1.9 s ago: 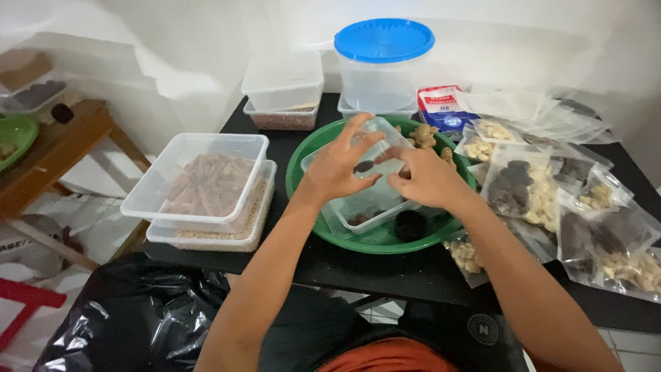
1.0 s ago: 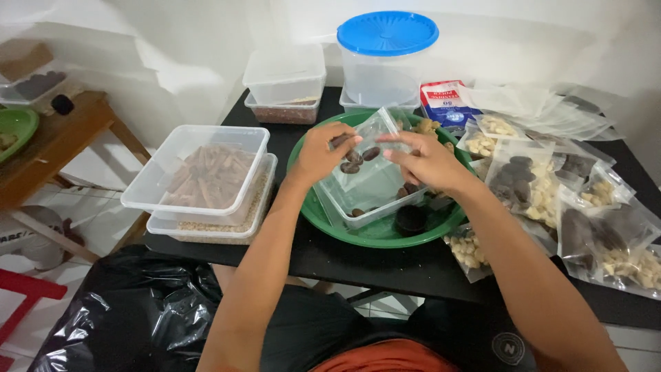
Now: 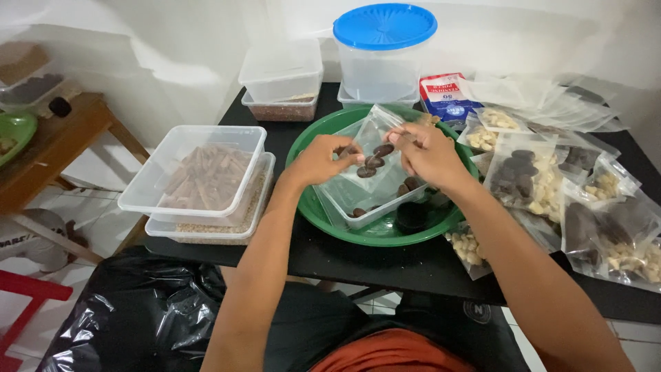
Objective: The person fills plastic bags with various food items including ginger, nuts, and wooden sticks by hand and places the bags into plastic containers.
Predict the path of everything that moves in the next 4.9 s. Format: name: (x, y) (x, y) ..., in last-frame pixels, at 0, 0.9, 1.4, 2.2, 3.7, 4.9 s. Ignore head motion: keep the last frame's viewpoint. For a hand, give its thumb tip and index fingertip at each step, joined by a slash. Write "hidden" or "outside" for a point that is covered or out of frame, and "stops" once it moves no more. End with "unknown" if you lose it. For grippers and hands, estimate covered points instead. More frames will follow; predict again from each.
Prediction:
small clear zip bag of brown nuts: (372, 148) (378, 149) (372, 152) (362, 162) (364, 162) (367, 168)
left hand: (362, 157)/(363, 156) (360, 161)/(361, 156) (364, 163)/(366, 144) (369, 170)/(364, 147) (373, 170)/(369, 156) (365, 158)/(367, 159)
right hand: (391, 135)/(385, 136) (399, 147)/(396, 147) (398, 157)/(386, 148) (387, 167)/(379, 160) (377, 159)/(383, 160) (380, 160)/(386, 164)

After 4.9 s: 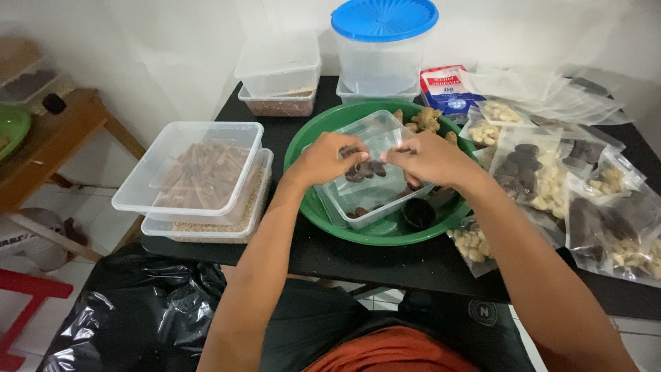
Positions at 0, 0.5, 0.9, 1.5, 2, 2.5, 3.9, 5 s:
small clear zip bag of brown nuts: (368, 164) (365, 167) (360, 170) (358, 165) (363, 156) (377, 152) (372, 146) (357, 152)
left hand: (366, 154)/(368, 155) (369, 156)/(372, 160) (369, 154)/(373, 158) (366, 153)/(371, 153) (375, 151)/(375, 113) (383, 170)/(395, 123) (385, 165)/(380, 125) (373, 164)/(364, 119)
right hand: (382, 156)/(387, 160) (387, 156)/(383, 174) (382, 159)/(377, 183) (380, 163)/(414, 200) (384, 148)/(407, 176) (385, 147)/(399, 171) (384, 140)/(379, 123) (382, 152)/(364, 119)

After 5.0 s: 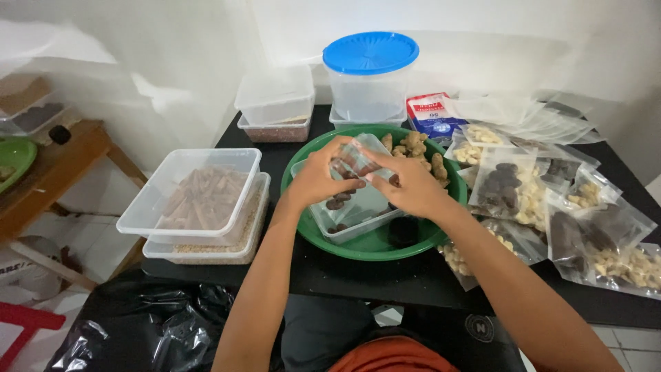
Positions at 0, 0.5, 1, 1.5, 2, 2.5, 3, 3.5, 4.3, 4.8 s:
small clear zip bag of brown nuts: (349, 174) (346, 174) (350, 169) (352, 172) (354, 174) (355, 172) (354, 180) (350, 183) (356, 164) (349, 155)
handful of dark brown nuts: (391, 205) (391, 205) (391, 205) (391, 205) (391, 205) (391, 205) (391, 205) (391, 205) (391, 205) (373, 208)
left hand: (365, 185)/(356, 143) (363, 182)/(357, 147) (357, 187)/(351, 151) (367, 183)/(358, 164) (368, 182)/(362, 171) (370, 180)/(363, 172) (365, 171)/(360, 174) (354, 158)/(353, 180) (371, 191)/(360, 123) (358, 167)/(343, 113)
right hand: (373, 173)/(355, 144) (373, 177)/(358, 146) (379, 171)/(371, 172) (370, 173)/(360, 167) (385, 169)/(371, 159) (375, 172)/(367, 165) (371, 167)/(370, 178) (368, 183)/(357, 179) (371, 165)/(355, 149) (381, 174)/(375, 172)

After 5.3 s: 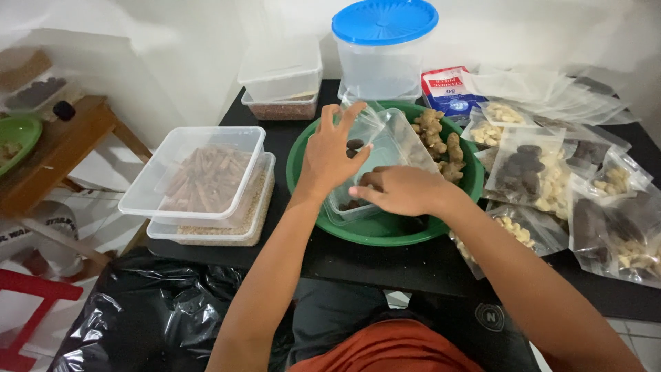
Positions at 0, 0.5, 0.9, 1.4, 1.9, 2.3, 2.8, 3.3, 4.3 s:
small clear zip bag of brown nuts: (359, 132) (361, 132) (362, 133) (361, 133) (368, 146) (371, 147) (373, 154) (369, 150) (367, 150)
handful of dark brown nuts: (370, 193) (353, 196) (355, 197) (363, 189) (411, 130) (411, 134) (404, 126) (396, 133) hidden
left hand: (366, 146)/(364, 104) (372, 151)/(365, 103) (373, 153)/(364, 103) (375, 151)/(364, 103) (378, 168)/(379, 118) (380, 175)/(382, 122) (381, 183)/(385, 130) (378, 181)/(379, 127) (376, 176)/(381, 128)
right hand: (351, 189)/(363, 196) (332, 205)/(340, 208) (333, 201)/(341, 202) (350, 188)/(364, 207) (392, 128)/(394, 116) (395, 127)/(397, 115) (394, 129)/(399, 118) (388, 130)/(390, 123) (407, 145)/(384, 147)

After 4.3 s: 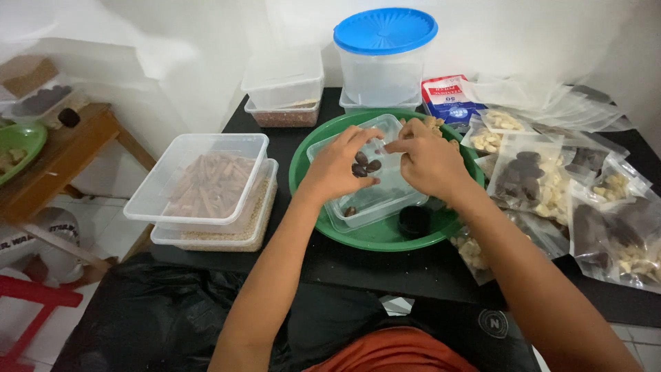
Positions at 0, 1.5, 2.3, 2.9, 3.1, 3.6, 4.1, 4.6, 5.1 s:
small clear zip bag of brown nuts: (369, 157) (369, 156) (368, 157) (371, 159) (371, 160) (369, 155) (368, 157) (354, 138) (355, 140)
left hand: (378, 183)/(383, 135) (382, 182)/(383, 129) (380, 181)/(384, 126) (379, 184)/(384, 133) (382, 186)/(384, 133) (376, 179)/(383, 132) (383, 178)/(383, 135) (368, 151)/(351, 109) (369, 153)/(355, 113)
right hand: (408, 151)/(386, 154) (386, 145)/(377, 142) (379, 148)/(374, 133) (423, 147)/(403, 128) (397, 147)/(385, 127) (393, 160)/(388, 152) (383, 175)/(382, 147) (342, 203)/(349, 203) (358, 198)/(359, 210)

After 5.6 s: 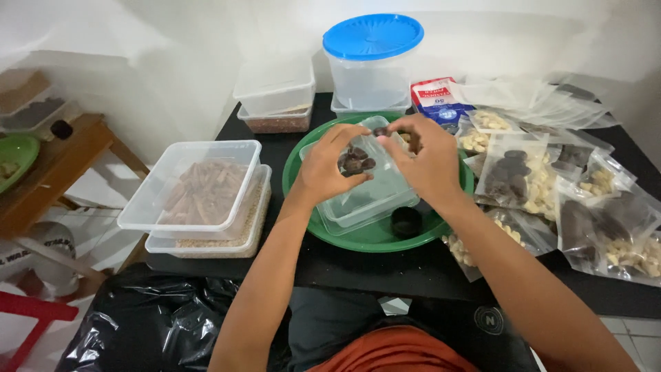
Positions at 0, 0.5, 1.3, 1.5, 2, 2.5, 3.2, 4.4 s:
small clear zip bag of brown nuts: (357, 155) (358, 152) (367, 173) (369, 172) (364, 181) stops
left hand: (372, 175)/(374, 131) (371, 172)/(367, 127) (370, 154)/(343, 109) (362, 141)/(362, 139) (361, 143)/(358, 152) (356, 141)/(355, 148) (353, 144)/(348, 150) (364, 145)/(363, 154)
right hand: (380, 137)/(390, 129) (382, 138)/(388, 145) (381, 141)/(377, 144) (382, 139)/(375, 141) (375, 145)/(375, 152) (378, 148)/(383, 157) (384, 148)/(380, 150) (375, 154)/(378, 149)

